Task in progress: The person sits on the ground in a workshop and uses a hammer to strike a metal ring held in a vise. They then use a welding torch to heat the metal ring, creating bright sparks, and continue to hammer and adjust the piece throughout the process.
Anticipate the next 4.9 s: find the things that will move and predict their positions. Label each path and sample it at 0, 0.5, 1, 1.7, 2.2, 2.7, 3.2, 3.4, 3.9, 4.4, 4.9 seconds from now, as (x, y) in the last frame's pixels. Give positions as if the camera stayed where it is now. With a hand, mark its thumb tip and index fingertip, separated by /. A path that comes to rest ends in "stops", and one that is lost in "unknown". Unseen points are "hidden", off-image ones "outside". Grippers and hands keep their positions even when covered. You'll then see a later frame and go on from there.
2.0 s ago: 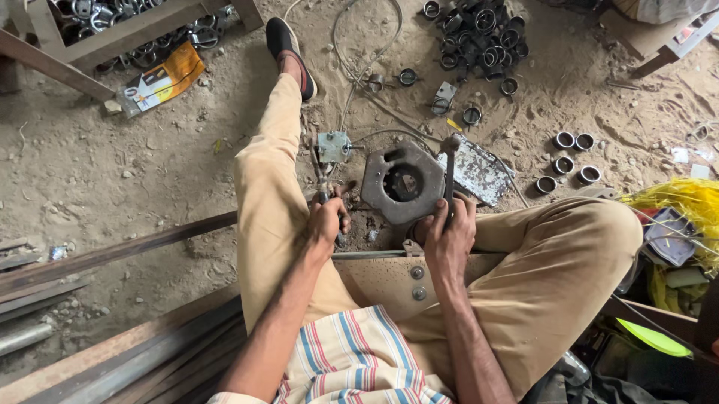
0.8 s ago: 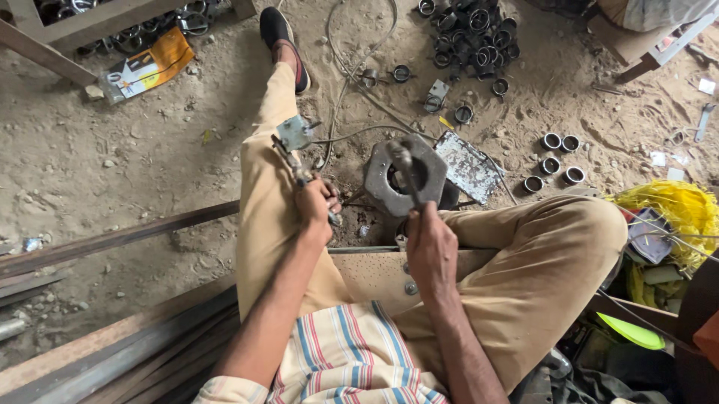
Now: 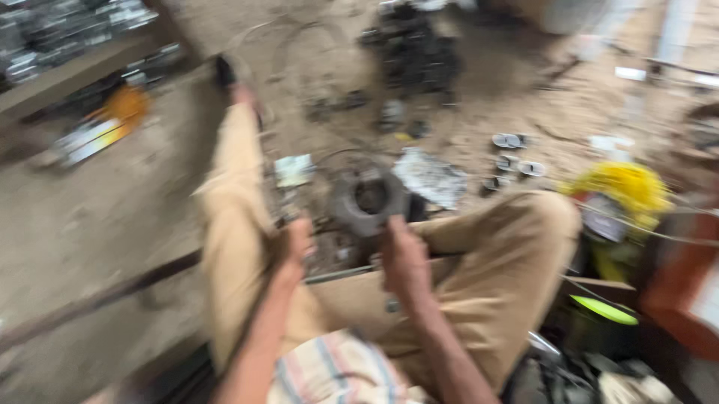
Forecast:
ball-peen hammer: (382, 204) (374, 211) (385, 200) (385, 208) (380, 203) (379, 205) (366, 206) (362, 208) (360, 208) (374, 204) (369, 211)
locking pliers: (285, 211) (285, 212) (328, 219) (318, 215) (320, 213) (318, 214) (310, 213) (315, 215) (310, 216) (315, 213) (316, 211)
metal ring with square plate: (293, 171) (294, 174) (351, 196) (336, 184) (338, 186) (337, 186) (328, 183) (334, 184) (329, 187) (336, 185) (338, 184)
left hand: (305, 219)/(306, 233) (303, 232)/(303, 230) (330, 243)/(327, 251) (325, 235)/(324, 239) (325, 236)/(325, 240) (326, 238)/(323, 245) (320, 239)/(316, 241) (322, 235)/(318, 242) (318, 242)/(314, 243) (321, 238)/(319, 246) (324, 235)/(322, 240)
right hand: (399, 220)/(394, 246) (377, 234)/(382, 234) (389, 223)/(396, 235) (390, 232)/(397, 237) (387, 229)/(392, 234) (385, 236)/(390, 238) (378, 235)/(385, 238) (373, 233)/(381, 234) (373, 235)/(379, 235) (378, 234)/(385, 232) (380, 234)/(386, 238)

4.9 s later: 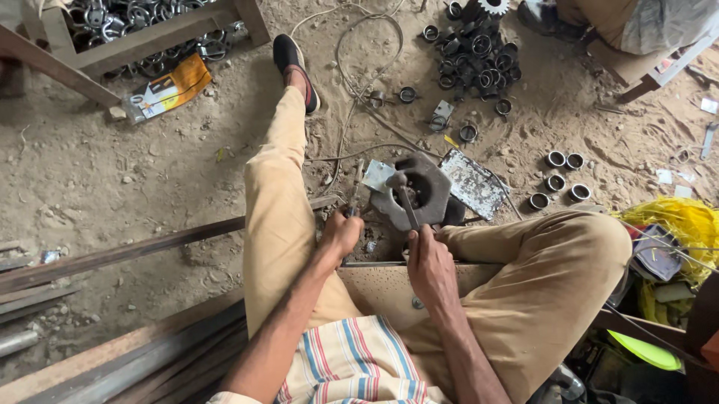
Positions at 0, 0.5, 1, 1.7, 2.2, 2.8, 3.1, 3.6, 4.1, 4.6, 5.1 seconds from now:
ball-peen hammer: (407, 206) (403, 206) (400, 207) (410, 200) (415, 196) (415, 200) (425, 197) (418, 193) (410, 197) (405, 198) (403, 201)
right hand: (415, 232)/(420, 236) (410, 235)/(415, 235) (407, 232)/(411, 239) (415, 227)/(415, 233) (420, 223)/(415, 230) (420, 225)/(417, 235) (425, 223)/(424, 230) (422, 218)/(426, 229) (416, 222)/(421, 233) (413, 225)/(419, 233) (412, 228)/(418, 237)

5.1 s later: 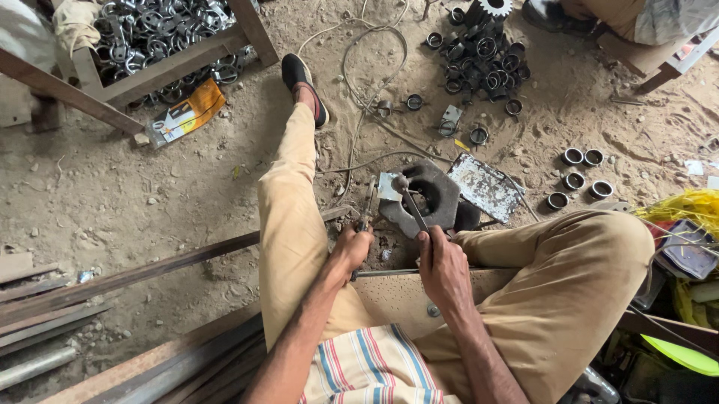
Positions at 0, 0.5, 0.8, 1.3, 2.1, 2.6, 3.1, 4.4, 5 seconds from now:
ball-peen hammer: (412, 208) (417, 206) (409, 210) (412, 208) (450, 205) (449, 199) (436, 199) stops
metal ring with square plate: (389, 186) (390, 187) (389, 185) (390, 186) (391, 189) (392, 189) (390, 188) (380, 172) (392, 177)
left hand: (368, 241)/(365, 241) (369, 241)/(364, 242) (368, 240)/(364, 242) (368, 240)/(364, 241) (366, 245)/(364, 243) (366, 244)/(364, 246) (365, 244)/(363, 243) (360, 242)/(366, 231) (366, 223)/(361, 225)
right hand: (423, 234)/(429, 243) (425, 232)/(427, 241) (420, 234)/(425, 244) (421, 233)/(426, 245) (448, 232)/(442, 238) (449, 228)/(444, 239) (438, 226)/(438, 236) (442, 221)/(433, 234) (422, 224)/(431, 239)

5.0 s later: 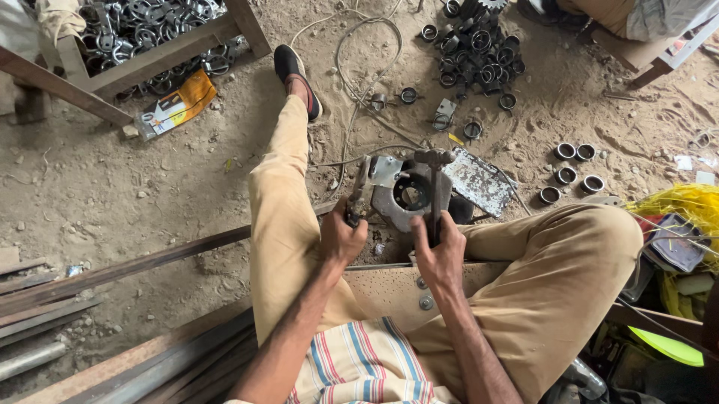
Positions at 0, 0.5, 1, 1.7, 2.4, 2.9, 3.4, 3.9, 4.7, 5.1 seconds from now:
ball-peen hammer: (435, 193) (393, 211) (398, 209) (398, 221) (430, 203) (420, 197) (408, 201) (401, 196) stops
locking pliers: (358, 199) (332, 207) (349, 204) (349, 200) (362, 201) (363, 216) stops
metal ring with square plate: (385, 171) (309, 155) (348, 155) (349, 146) (349, 165) (368, 175) (365, 180) (366, 185) stops
left hand: (360, 217)/(355, 219) (341, 190)/(355, 207) (365, 201)/(371, 212) (354, 207)/(365, 195) (374, 212)/(358, 216) (373, 224)/(357, 219) (368, 229)/(353, 227) (366, 233)/(348, 225) (364, 236)/(349, 231) (368, 240)/(351, 237)
right hand: (415, 218)/(424, 233) (363, 255)/(380, 226) (360, 258)/(385, 230) (373, 254)/(381, 234) (424, 224)/(420, 229) (419, 222)/(419, 208) (412, 228)/(416, 198) (408, 231)/(408, 194) (410, 230)/(410, 197) (412, 235)/(409, 196)

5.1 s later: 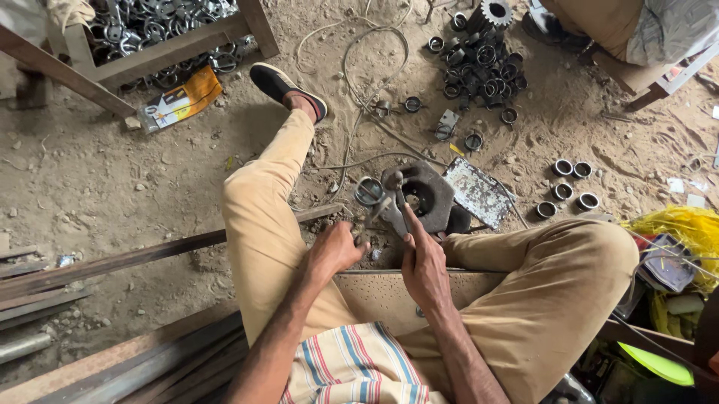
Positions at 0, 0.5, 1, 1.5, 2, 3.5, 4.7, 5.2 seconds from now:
locking pliers: (366, 222) (359, 216) (362, 223) (364, 224) (367, 224) (370, 234) (368, 242) (346, 238)
metal ring with square plate: (370, 192) (377, 189) (376, 189) (377, 189) (376, 190) (384, 204) stops
left hand: (367, 245)/(349, 241) (367, 238)/(353, 228) (368, 242)/(350, 229) (366, 240)/(351, 235) (367, 241)/(355, 238) (377, 246)/(367, 239) (356, 261)/(361, 252) (328, 260)/(346, 236)

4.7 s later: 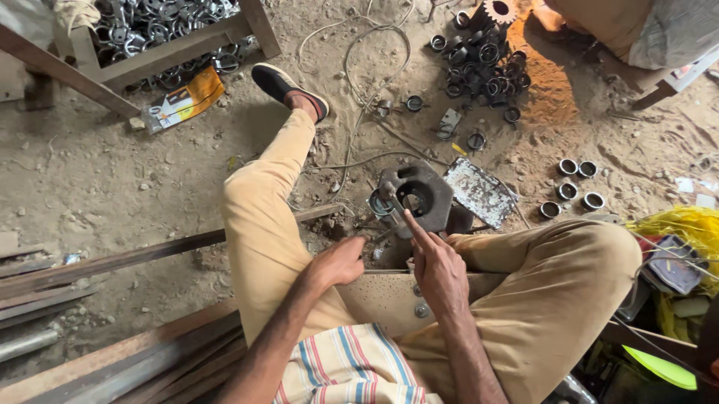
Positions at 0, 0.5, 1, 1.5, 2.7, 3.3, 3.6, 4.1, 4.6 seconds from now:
locking pliers: (368, 241) (346, 238) (343, 196) (350, 198) (339, 197) stops
metal ring with square plate: (382, 203) (381, 202) (381, 201) (379, 200) (368, 188) stops
left hand: (356, 261)/(361, 252) (327, 260)/(345, 236) (325, 212)/(334, 196) (330, 218)/(339, 191) (331, 217)/(325, 197) stops

